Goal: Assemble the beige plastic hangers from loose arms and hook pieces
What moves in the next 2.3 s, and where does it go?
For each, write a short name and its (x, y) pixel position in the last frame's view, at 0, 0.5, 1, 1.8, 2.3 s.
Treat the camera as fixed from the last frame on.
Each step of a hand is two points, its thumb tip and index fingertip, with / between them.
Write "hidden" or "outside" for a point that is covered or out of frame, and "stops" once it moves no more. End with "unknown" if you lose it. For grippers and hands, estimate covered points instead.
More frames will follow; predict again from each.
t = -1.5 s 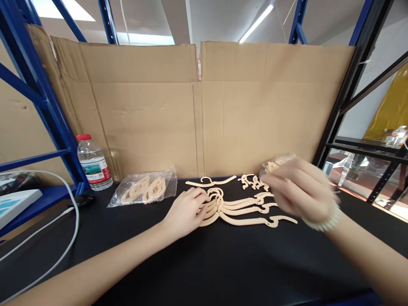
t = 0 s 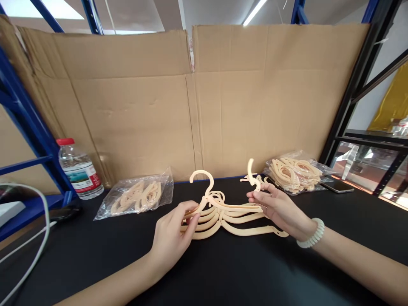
beige hooked extension arm: (253, 176) (265, 188) (260, 189) (265, 187) (273, 196)
right hand: (254, 191)/(254, 190) (256, 192)/(259, 197) (255, 198)/(259, 202) (253, 200)/(258, 201) (279, 194)/(275, 193)

